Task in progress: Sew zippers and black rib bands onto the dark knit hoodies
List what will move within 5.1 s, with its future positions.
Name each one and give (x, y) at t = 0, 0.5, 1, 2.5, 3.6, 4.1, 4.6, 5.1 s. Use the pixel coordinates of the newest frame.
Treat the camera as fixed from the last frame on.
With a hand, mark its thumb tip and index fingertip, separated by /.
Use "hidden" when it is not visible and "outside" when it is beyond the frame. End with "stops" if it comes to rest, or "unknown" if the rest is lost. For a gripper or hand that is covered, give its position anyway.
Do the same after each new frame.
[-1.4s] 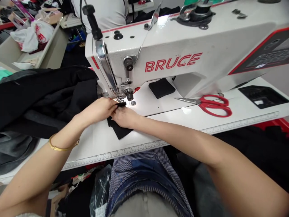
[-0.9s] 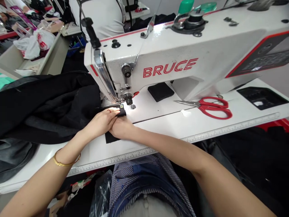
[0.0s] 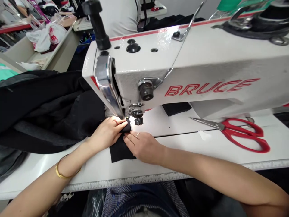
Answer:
dark knit hoodie: (52, 112) (59, 109) (60, 110) (63, 112) (61, 112) (62, 113) (61, 111) (59, 109)
left hand: (122, 129)/(127, 125) (126, 132)/(130, 130) (122, 128)/(126, 126) (121, 135)/(126, 133) (119, 129)/(123, 124) (126, 133)/(125, 134) (122, 134)/(127, 132) (125, 131)/(127, 130)
right hand: (129, 143)/(124, 138) (129, 151)/(124, 146) (133, 135)/(127, 134) (129, 146)/(125, 140) (130, 145)/(126, 140) (131, 146)/(126, 141) (131, 137)/(128, 138) (131, 140)/(132, 141)

